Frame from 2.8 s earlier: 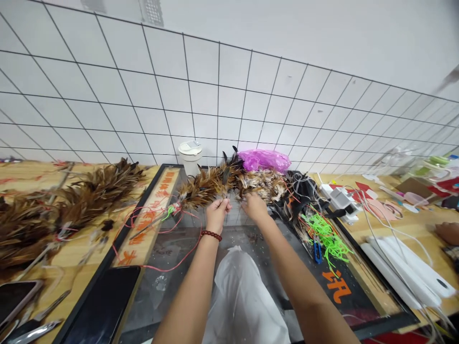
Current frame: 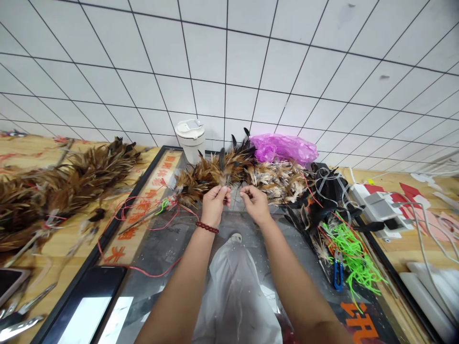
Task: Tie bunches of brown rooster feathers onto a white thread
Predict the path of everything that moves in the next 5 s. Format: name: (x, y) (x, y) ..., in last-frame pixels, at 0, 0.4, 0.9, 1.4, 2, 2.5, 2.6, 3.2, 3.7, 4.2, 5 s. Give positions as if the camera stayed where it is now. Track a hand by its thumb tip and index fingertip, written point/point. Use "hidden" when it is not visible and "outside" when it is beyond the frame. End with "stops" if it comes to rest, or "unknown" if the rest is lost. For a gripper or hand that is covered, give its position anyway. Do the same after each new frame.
small bunch of brown rooster feathers: (224, 175) (227, 175) (233, 181) (233, 177) (244, 185) (231, 176) (231, 175) (223, 171) (222, 171) (218, 170) (218, 173)
left hand: (230, 187)/(231, 192) (232, 188)/(232, 192) (239, 191)/(238, 197) (239, 191)/(237, 194) (244, 201)/(245, 205) (237, 191)/(237, 194) (236, 189)/(236, 192) (229, 185)/(229, 189) (228, 185)/(229, 188) (223, 183)/(225, 186) (221, 184)/(224, 187)
right hand: (242, 192)/(240, 193) (244, 188)/(244, 191) (244, 190)/(243, 194) (247, 185)/(245, 186) (241, 194)/(245, 199) (249, 183)/(249, 182) (252, 188)/(252, 183) (248, 194)/(247, 191) (245, 190)/(245, 189) (234, 182)/(235, 187) (245, 193)/(237, 190)

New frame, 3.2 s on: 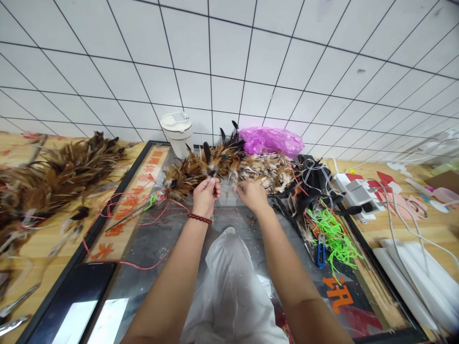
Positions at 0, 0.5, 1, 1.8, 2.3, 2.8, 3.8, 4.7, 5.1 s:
small bunch of brown rooster feathers: (212, 164) (211, 164) (207, 163) (207, 166) (215, 171) (226, 174) (223, 170) (218, 167) (207, 163)
left hand: (218, 177)/(219, 181) (217, 177)/(218, 181) (212, 175)/(214, 179) (210, 177)/(214, 180) (219, 183)/(222, 184) (225, 188)/(227, 188) (228, 185)/(228, 190) (224, 183)/(224, 183) (212, 176)/(214, 179)
right hand: (238, 187)/(237, 184) (235, 183)/(235, 182) (224, 175)/(225, 181) (234, 185)/(227, 183) (235, 185)/(228, 182) (237, 185)/(232, 181) (228, 186)/(226, 186) (221, 194)/(226, 173) (233, 185)/(228, 181)

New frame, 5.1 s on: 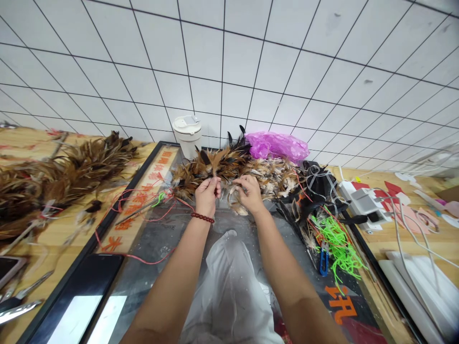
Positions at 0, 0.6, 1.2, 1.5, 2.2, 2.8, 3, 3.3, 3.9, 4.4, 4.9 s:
small bunch of brown rooster feathers: (214, 164) (213, 166) (227, 175) (218, 171) (222, 172) (225, 174) (226, 175) (228, 174) (221, 169) (226, 172) (223, 170)
left hand: (219, 177)/(220, 180) (217, 177)/(218, 180) (230, 188)/(228, 199) (221, 181)/(225, 185) (225, 180)/(226, 184) (231, 184)/(229, 189) (231, 185)/(230, 191) (234, 186)/(231, 194) (225, 180)/(225, 183) (229, 183)/(229, 186) (225, 180)/(224, 184)
right hand: (237, 187)/(233, 183) (225, 196)/(223, 193) (233, 187)/(232, 189) (238, 184)/(236, 184) (235, 187)/(238, 188) (230, 185)/(231, 185) (234, 183)/(235, 184) (236, 182)/(235, 183) (236, 182)/(235, 185) (232, 187)/(232, 191) (231, 186)/(231, 185)

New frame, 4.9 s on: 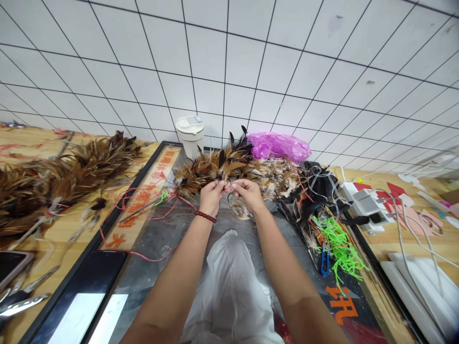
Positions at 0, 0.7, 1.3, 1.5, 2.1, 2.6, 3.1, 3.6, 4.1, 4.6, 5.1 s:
small bunch of brown rooster feathers: (224, 169) (231, 173) (243, 178) (241, 176) (221, 169) (215, 166) (217, 165) (232, 171) (224, 168) (226, 170) (220, 166)
left hand: (227, 179)/(226, 183) (234, 184)/(233, 189) (241, 195)/(239, 199) (240, 193)/(243, 198) (230, 183)/(230, 185) (223, 177)/(224, 180) (226, 178)/(227, 182) (235, 186)/(236, 190) (230, 182)/(230, 185) (231, 183)/(231, 186) (228, 180)/(228, 184)
right hand: (232, 186)/(233, 184) (236, 184)/(234, 187) (236, 187)/(239, 196) (235, 186)/(242, 194) (230, 187)/(236, 171) (225, 201)/(232, 199) (234, 185)/(236, 188) (233, 181)/(234, 182) (229, 190)/(232, 168) (236, 190)/(236, 193) (239, 193)/(238, 194)

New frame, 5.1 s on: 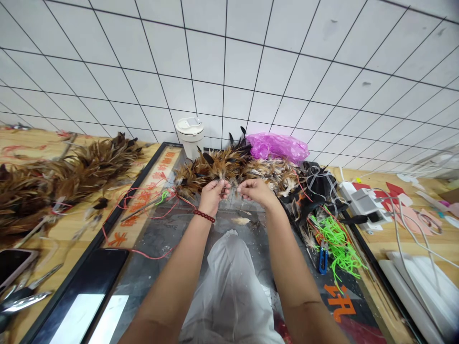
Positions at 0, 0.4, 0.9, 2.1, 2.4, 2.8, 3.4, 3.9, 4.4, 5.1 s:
small bunch of brown rooster feathers: (219, 166) (227, 171) (231, 173) (211, 166) (214, 166) (222, 171) (216, 168) (221, 170) (225, 172) (224, 172)
left hand: (227, 180)/(227, 184) (233, 183)/(233, 186) (236, 185)/(232, 191) (218, 175)/(218, 178) (221, 177)/(221, 180) (232, 184)/(230, 189) (221, 177)/(222, 182) (229, 181)/(228, 186) stops
right hand: (238, 193)/(237, 194) (228, 191)/(231, 194) (231, 191)/(236, 187) (236, 190)/(227, 187) (232, 191)/(229, 193) (237, 185)/(231, 185) (234, 196)/(226, 196) (236, 186)/(228, 186) (239, 186)/(233, 180) (236, 188)/(231, 181)

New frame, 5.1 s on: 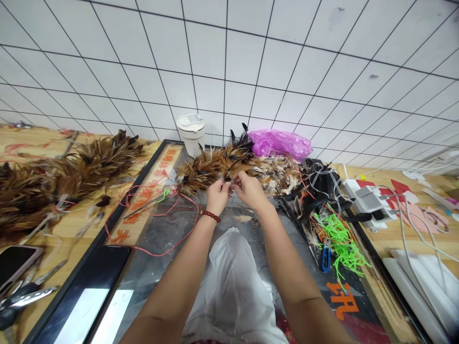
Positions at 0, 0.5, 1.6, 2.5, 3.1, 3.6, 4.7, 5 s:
small bunch of brown rooster feathers: (226, 169) (228, 167) (238, 171) (220, 163) (229, 167) (229, 167) (227, 167) (231, 169)
left hand: (233, 182)/(232, 186) (231, 179)/(228, 186) (238, 189)/(235, 195) (226, 177)/(225, 183) (234, 182)/(234, 186) stops
right hand: (238, 185)/(233, 179) (243, 178)/(242, 173) (237, 192)/(235, 191) (249, 198)/(249, 197) (234, 181)/(237, 183) (241, 192)/(237, 190) (238, 182)/(241, 183) (238, 177)/(243, 179)

